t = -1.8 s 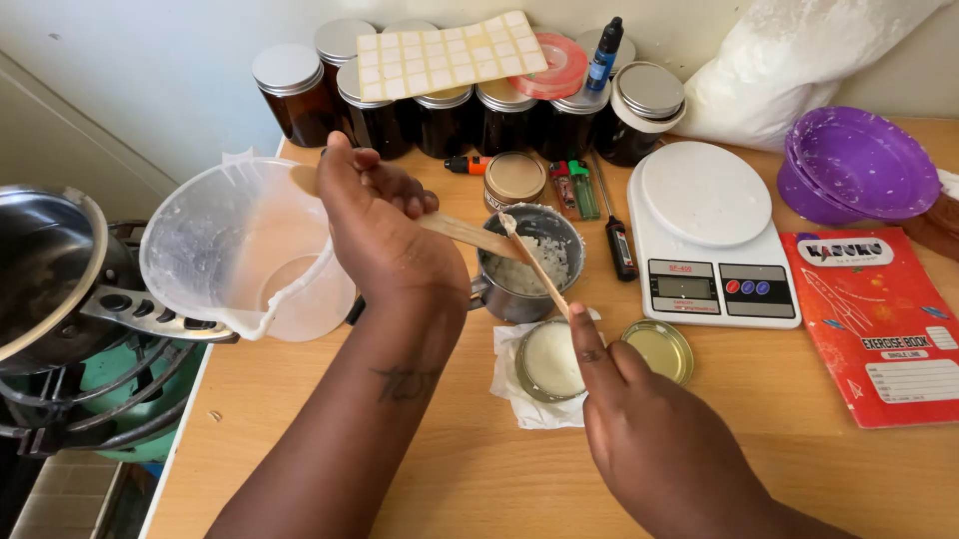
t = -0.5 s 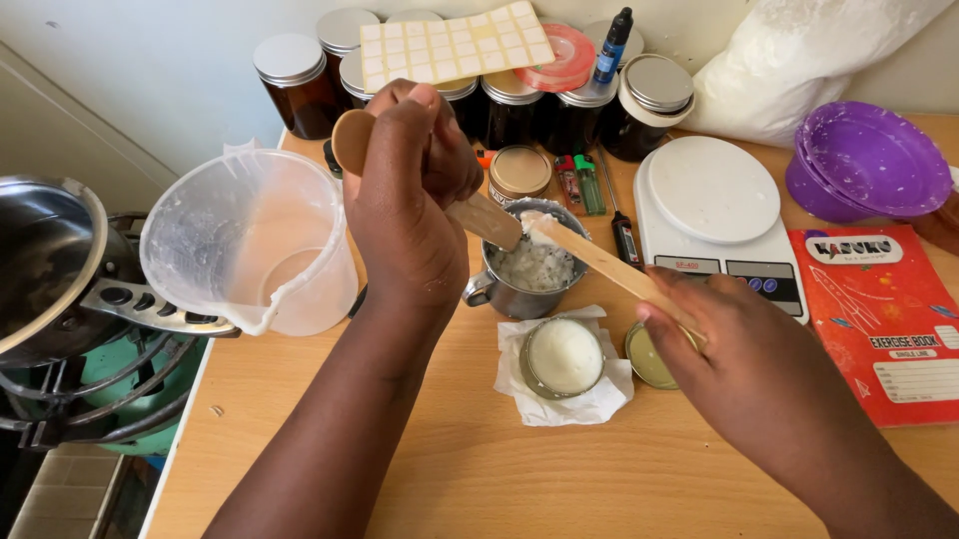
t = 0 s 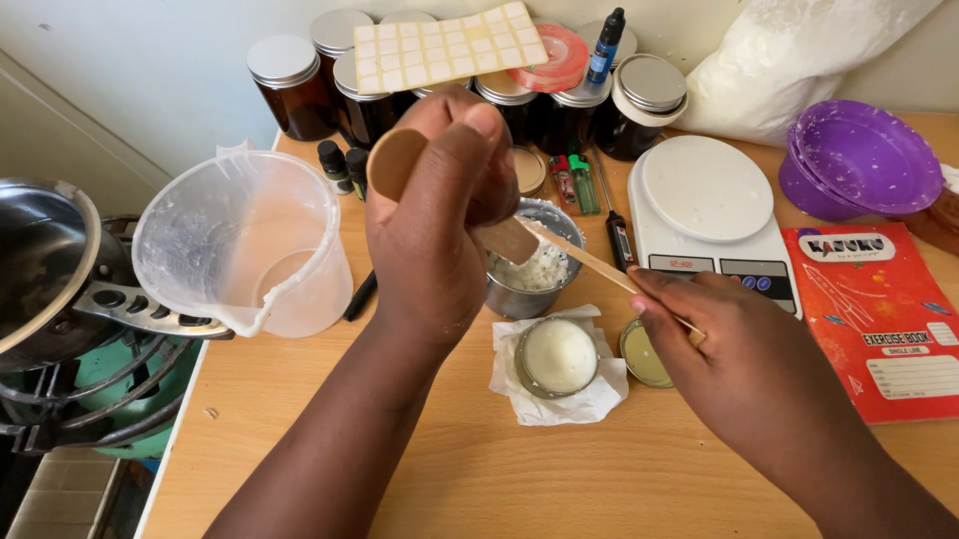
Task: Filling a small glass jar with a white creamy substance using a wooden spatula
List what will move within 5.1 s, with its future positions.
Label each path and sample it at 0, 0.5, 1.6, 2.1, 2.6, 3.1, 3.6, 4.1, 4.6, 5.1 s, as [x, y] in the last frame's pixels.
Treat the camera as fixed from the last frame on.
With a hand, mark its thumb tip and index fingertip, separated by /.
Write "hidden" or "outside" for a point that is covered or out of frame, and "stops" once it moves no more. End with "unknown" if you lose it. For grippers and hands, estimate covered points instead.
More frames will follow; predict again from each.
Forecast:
wooden spatula: [472, 217] [479, 221] [487, 233] [493, 238] [469, 230] [465, 227] [484, 234] [479, 222] [447, 205] [448, 204]
wooden spatula: [614, 277] [607, 285] [646, 291] [607, 292] [590, 297] [587, 296] [625, 289] [646, 268] [662, 267] [630, 277]
left hand: [483, 120]/[475, 175] [520, 166]/[503, 221] [478, 154]/[482, 216] [484, 171]/[497, 226] [434, 158]/[454, 218] [429, 154]/[442, 218] [453, 161]/[458, 226] [454, 133]/[458, 203] [398, 110]/[410, 179] [409, 122]/[414, 196]
right hand: [643, 308]/[627, 277] [639, 322]/[615, 301] [680, 311]/[666, 335] [640, 325]/[626, 327] [639, 347]/[615, 316] [632, 350]/[610, 326] [667, 318]/[637, 315] [686, 295]/[669, 274] [701, 279]/[691, 286] [658, 308]/[667, 264]

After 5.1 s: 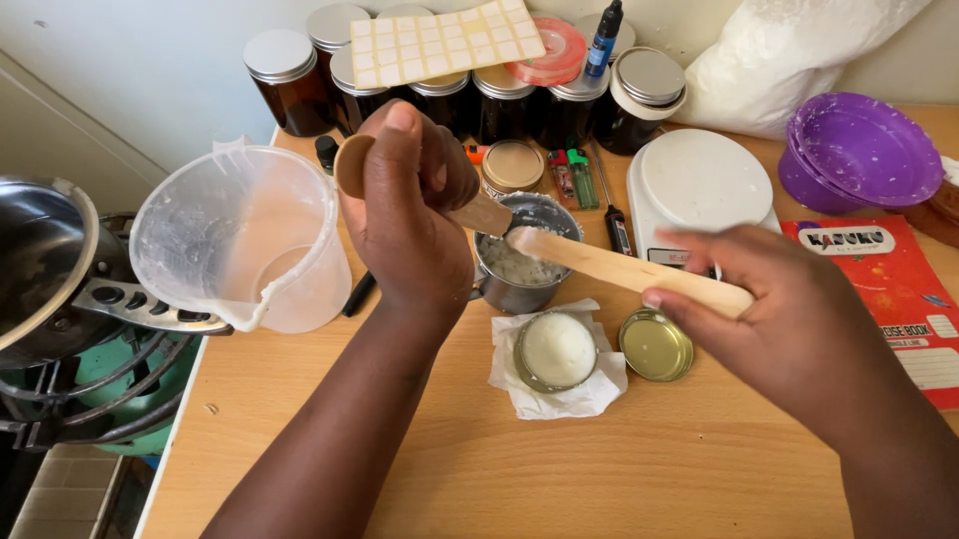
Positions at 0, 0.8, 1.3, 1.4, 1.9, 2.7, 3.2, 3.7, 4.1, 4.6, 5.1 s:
wooden spatula: [447, 198] [696, 274] [770, 300] [769, 305] [746, 325] [738, 372] [759, 338] [759, 339] [757, 343] [767, 343] [759, 343]
left hand: [407, 115]/[413, 189] [696, 357]/[681, 172] [539, 396]/[511, 334] [576, 422]/[522, 331] [585, 405]/[535, 315] [592, 427]/[554, 319] [568, 412]/[537, 314] [561, 411]/[534, 310] [566, 406]/[530, 317] [548, 391]/[525, 318] [601, 400]/[528, 318]
right hand: [658, 302]/[667, 258] [736, 282]/[724, 240] [913, 284]/[866, 257] [873, 290]/[829, 271] [820, 315]/[808, 295] [835, 394]/[808, 367] [831, 337]/[827, 305] [860, 333]/[852, 291] stops

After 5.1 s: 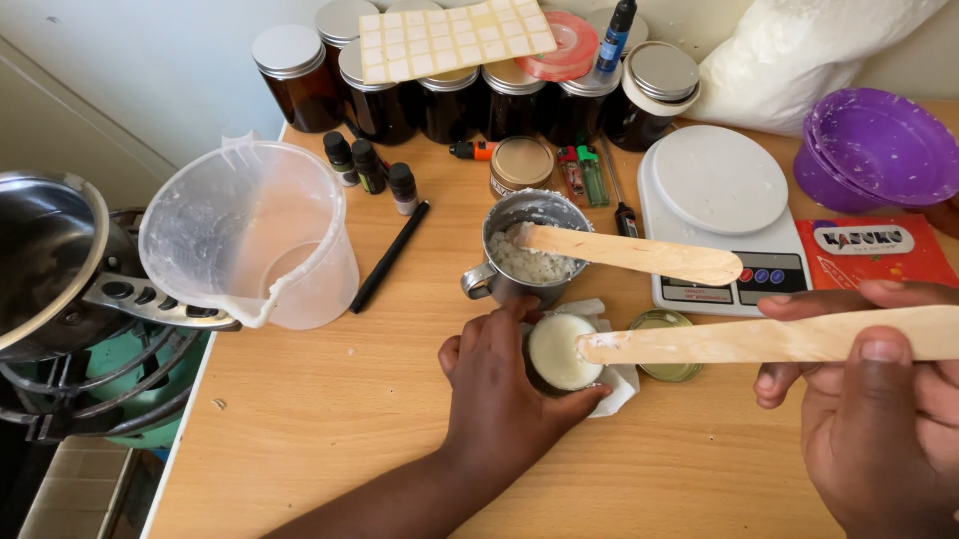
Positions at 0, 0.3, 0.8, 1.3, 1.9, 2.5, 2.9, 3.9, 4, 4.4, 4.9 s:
wooden spatula: [772, 341] [776, 335] [766, 385] [717, 441] [750, 426] [765, 365] [757, 336] [701, 319] [700, 319] [698, 319] [692, 320]
left hand: [608, 397]/[535, 314] [609, 398]/[533, 306] [587, 365]/[515, 288] [583, 367]/[517, 291] [587, 363]/[509, 283] [593, 411]/[544, 301] [577, 414]/[542, 305] [576, 407]/[539, 318] [577, 409]/[542, 315] [578, 411]/[542, 312] [578, 409]/[546, 308]
right hand: [881, 335]/[872, 293] [897, 329]/[886, 286] [851, 424]/[872, 372] [758, 519]/[774, 472] [772, 481]/[841, 440] [888, 416]/[894, 335] [836, 329]/[841, 294] [777, 293]/[769, 282] [780, 296]/[765, 281] [786, 313]/[733, 280] [777, 304]/[694, 246]

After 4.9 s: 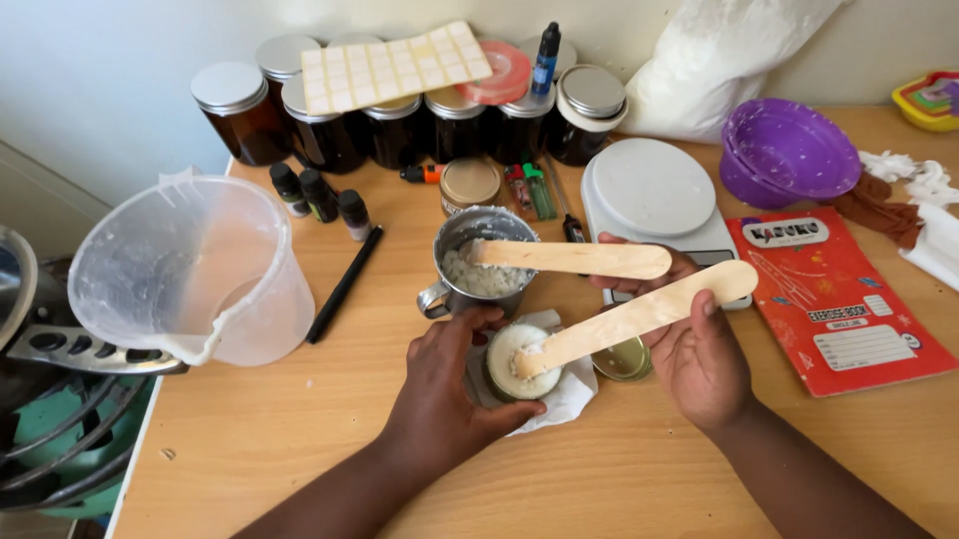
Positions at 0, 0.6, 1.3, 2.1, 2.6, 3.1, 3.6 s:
wooden spatula: [637, 317] [635, 319] [637, 323] [612, 351] [605, 357] [633, 337] [639, 327]
right hand: [703, 293]/[629, 247] [699, 290]/[641, 266] [741, 286]/[654, 284] [925, 218]/[782, 233] [645, 379]/[623, 326] [675, 362]/[655, 305] [700, 307]/[695, 288]

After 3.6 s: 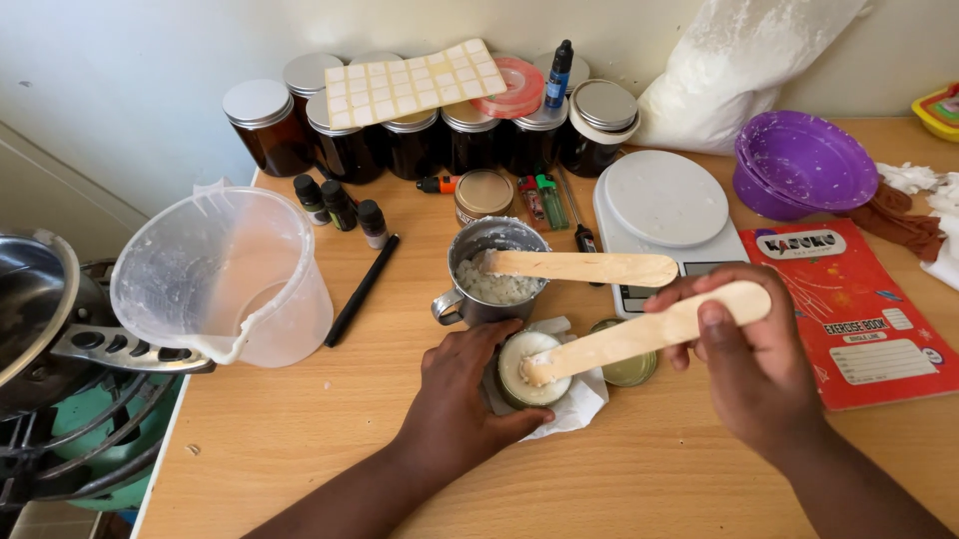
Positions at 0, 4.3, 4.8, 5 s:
wooden spatula: [647, 334] [637, 314] stops

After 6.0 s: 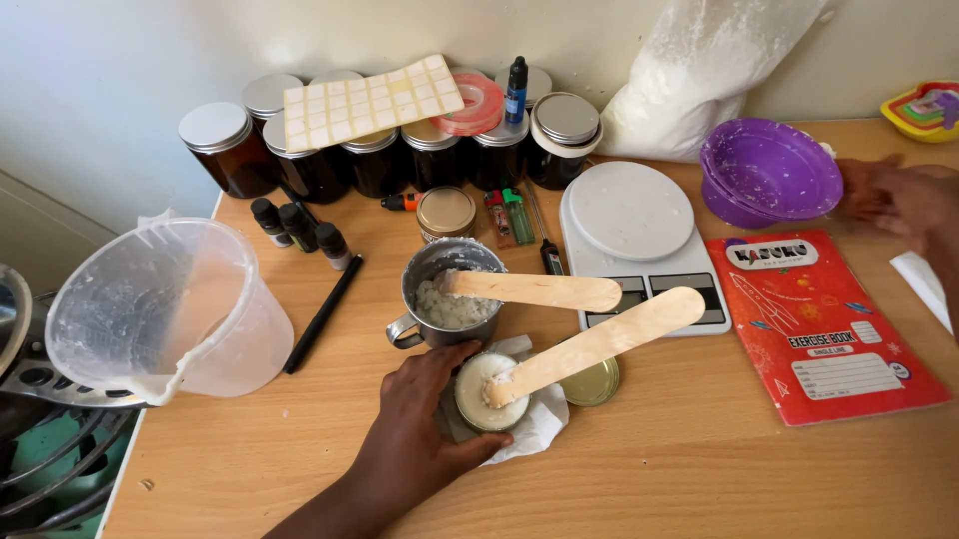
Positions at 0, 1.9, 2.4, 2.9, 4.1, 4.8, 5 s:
wooden spatula: [595, 346] [595, 346] [595, 346] [595, 346] [587, 351] [626, 395] [635, 397]
small glass jar of white cream: [490, 392] [495, 391] [486, 390] [480, 394] [485, 400] [492, 434] [494, 430]
white paper tissue: [533, 422] [533, 422] [533, 422] [533, 422] [524, 434] [524, 477] [528, 473]
brown cloth: [866, 192] [872, 178] [851, 212] stops
left hand: [507, 447]/[475, 346] [512, 447]/[479, 346] [505, 447]/[471, 348] [497, 452]/[464, 349] [499, 455]/[470, 359] [481, 495]/[489, 364] [500, 498]/[489, 383]
right hand: [863, 170]/[855, 170] [844, 179]/[847, 167] [864, 186]/[887, 154] [596, 387]/[622, 429] [614, 346]/[618, 293] [650, 384]/[659, 342] [687, 382]/[668, 348]

